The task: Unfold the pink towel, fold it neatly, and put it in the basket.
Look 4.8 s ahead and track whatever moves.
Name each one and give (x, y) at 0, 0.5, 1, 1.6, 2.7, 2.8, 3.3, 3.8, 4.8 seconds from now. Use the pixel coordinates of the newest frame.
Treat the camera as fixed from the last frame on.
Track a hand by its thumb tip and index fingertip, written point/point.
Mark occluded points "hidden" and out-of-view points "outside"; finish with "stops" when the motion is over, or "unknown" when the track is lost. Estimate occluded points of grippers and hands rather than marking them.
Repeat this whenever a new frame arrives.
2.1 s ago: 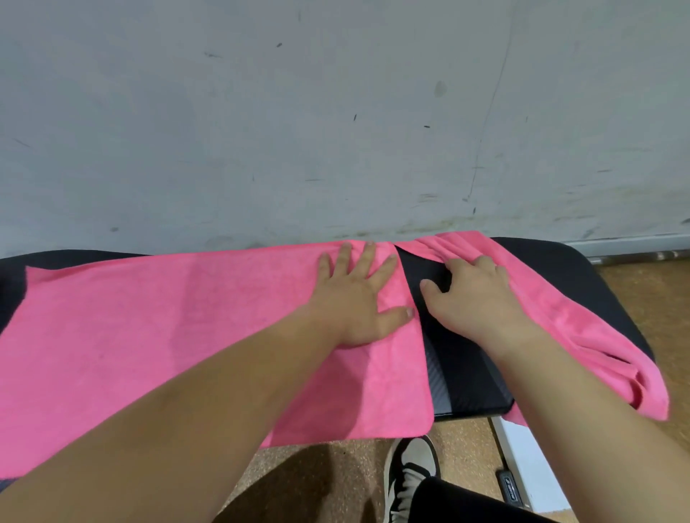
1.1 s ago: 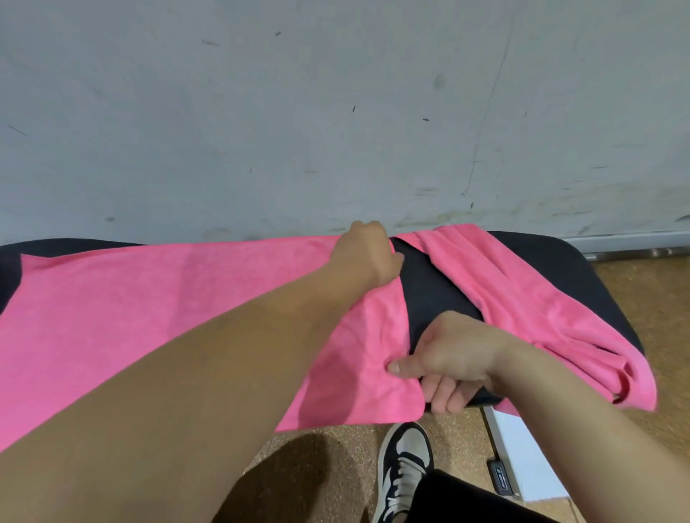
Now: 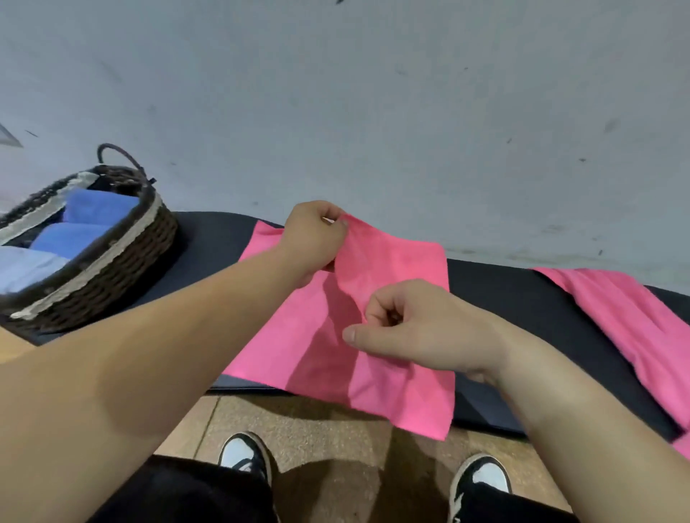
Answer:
pink towel: (345, 313) (325, 349) (333, 323) (352, 343) (350, 338) (349, 338) (340, 316) (352, 312) (370, 354)
left hand: (340, 223)/(347, 226) (238, 225)/(233, 217) (301, 307)/(288, 292) (259, 334)/(238, 326) (234, 334)/(213, 326) (237, 338)/(214, 324) (234, 318)/(213, 318) (195, 243)/(233, 242) (281, 269)/(291, 270)
right hand: (347, 334)/(389, 347) (234, 287)/(248, 299) (332, 353)/(361, 294) (309, 247)/(316, 245) (312, 228)/(327, 241) (313, 232)/(326, 246) (321, 210)/(321, 206) (500, 254)/(480, 240) (435, 271)/(447, 276)

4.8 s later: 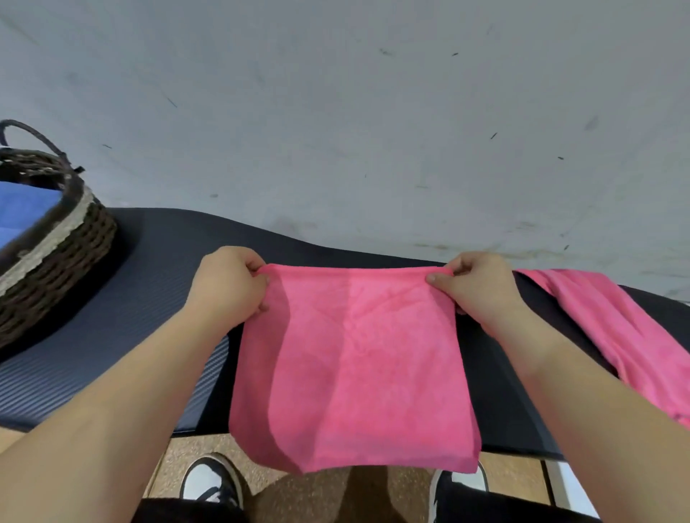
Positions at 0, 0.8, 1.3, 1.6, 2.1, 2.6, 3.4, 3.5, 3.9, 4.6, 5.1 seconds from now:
pink towel: (356, 367) (352, 364) (351, 366) (352, 363) (361, 354) (351, 352) (344, 354) (348, 349) (347, 356) (347, 354) (361, 387)
left hand: (255, 279)/(267, 280) (253, 280)/(258, 276) (252, 283)/(255, 278) (250, 274)/(248, 277) (254, 251)/(257, 244) (266, 387)/(224, 400) (226, 389)/(218, 365) (211, 393)/(205, 367) (264, 474)/(271, 429) (240, 405)/(238, 401) (223, 384)/(239, 389)
right hand: (427, 277)/(440, 283) (412, 290)/(417, 287) (408, 285)/(419, 271) (418, 273)/(422, 277) (424, 257)/(436, 251) (326, 408)/(332, 338) (305, 405)/(325, 349) (309, 407)/(326, 346) (341, 470)/(377, 440) (453, 422)/(445, 438) (473, 403)/(480, 417)

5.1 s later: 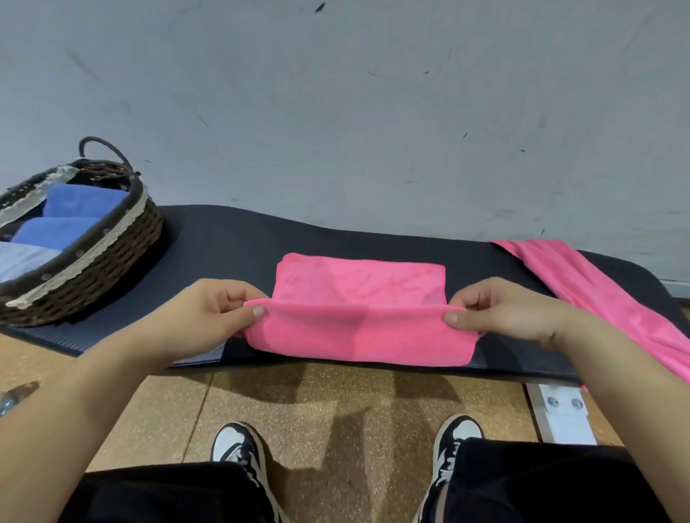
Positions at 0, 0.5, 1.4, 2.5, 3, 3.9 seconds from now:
pink towel: (361, 311) (363, 302) (358, 296) (399, 305) (388, 299) (412, 292)
left hand: (261, 311)/(273, 313) (289, 257)/(290, 258) (295, 253)/(283, 262) (425, 259)/(418, 264) (383, 282)/(362, 287) (426, 260)/(415, 249)
right hand: (446, 321)/(452, 332) (426, 269)/(430, 275) (368, 314)/(375, 264) (444, 265)/(430, 263) (390, 309)/(389, 263) (423, 305)/(425, 272)

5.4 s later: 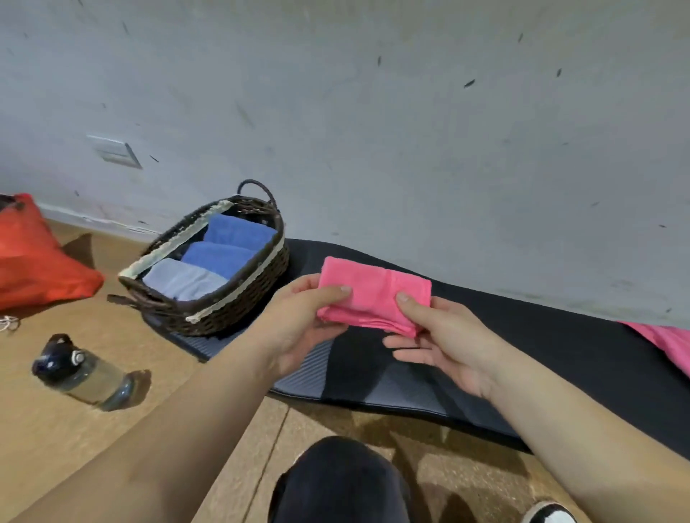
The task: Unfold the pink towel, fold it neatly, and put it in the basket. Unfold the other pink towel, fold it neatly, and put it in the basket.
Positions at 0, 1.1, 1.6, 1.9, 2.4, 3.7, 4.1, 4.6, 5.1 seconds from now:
pink towel: (373, 294) (254, 239) (250, 241) (231, 233) stops
pink towel: (668, 341) (668, 341) (668, 341) (668, 341) (668, 341) (598, 376) (573, 379) (607, 374) (596, 345)
left hand: (351, 297)/(345, 290) (238, 229)/(223, 238) (245, 238)/(230, 233) (312, 242)/(308, 240) (533, 314)/(529, 298) (466, 358)/(472, 353) (452, 340)/(468, 325) (460, 317)/(467, 318) (462, 311)/(464, 303)
right hand: (396, 298)/(392, 307) (282, 216)/(282, 232) (295, 220)/(295, 239) (363, 247)/(357, 264) (561, 334)/(566, 341) (565, 346)/(581, 361) (548, 355)/(542, 350) (517, 365)/(529, 361) (512, 324)/(516, 335)

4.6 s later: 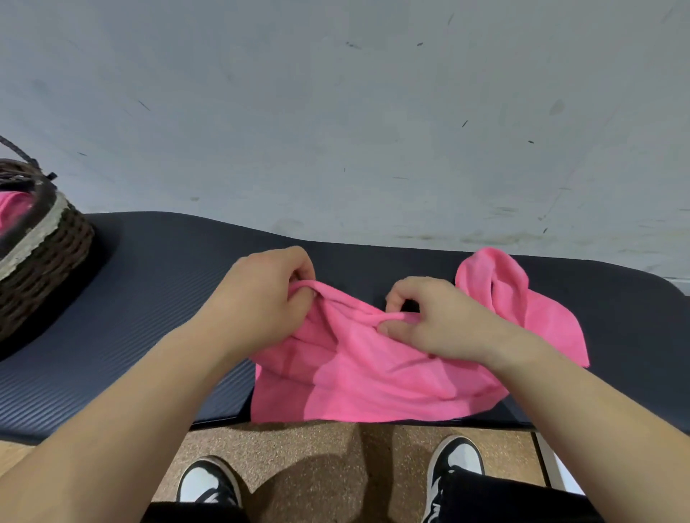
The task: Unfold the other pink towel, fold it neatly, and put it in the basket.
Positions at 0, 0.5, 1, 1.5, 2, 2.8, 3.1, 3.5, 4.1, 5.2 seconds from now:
pink towel: (404, 367) (362, 348) (320, 439) hidden (351, 344) (255, 358) (255, 358) (338, 339) (383, 325) (632, 378)
left hand: (304, 285)/(312, 285) (299, 278)/(298, 268) (252, 269)/(233, 277) outside (223, 239)/(222, 248) (269, 319)/(243, 271) (227, 314)/(202, 267) (372, 324)/(365, 259) (444, 335)/(424, 279) (498, 258)/(500, 265)
right hand: (381, 329)/(394, 322) (362, 283)/(369, 296) (419, 292)/(469, 307) (616, 310)/outside (452, 244)/(475, 259) (312, 333)/(344, 281) (292, 340)/(308, 281) (497, 281)/(509, 299) (498, 269)/(504, 260) (550, 382)/(555, 362)

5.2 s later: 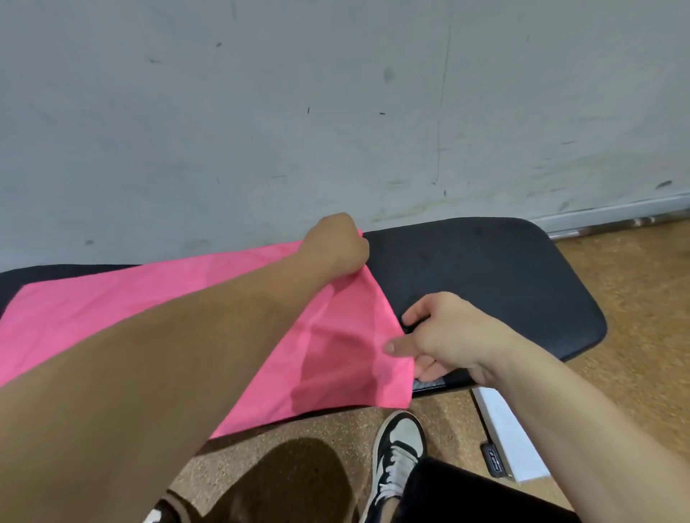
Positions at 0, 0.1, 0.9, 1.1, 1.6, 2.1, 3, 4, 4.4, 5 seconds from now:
pink towel: (270, 361) (283, 358) outside outside (39, 382) outside outside outside outside hidden
left hand: (350, 239)/(348, 246) (359, 230)/(355, 235) (208, 232)/(228, 219) (134, 251)/(137, 227) (65, 284)/(63, 269) (100, 369)/(99, 346) (66, 404)/(70, 403) (36, 393)/(24, 410) (61, 403)/(37, 411) outside
right hand: (385, 353)/(400, 331) (401, 353)/(408, 350) (217, 340)/(251, 348) (107, 372)/(153, 366) outside/(26, 390) (207, 364)/(229, 292) (149, 279)/(149, 273) (126, 258)/(146, 258) (124, 260)/(141, 263) (122, 250)/(137, 261)

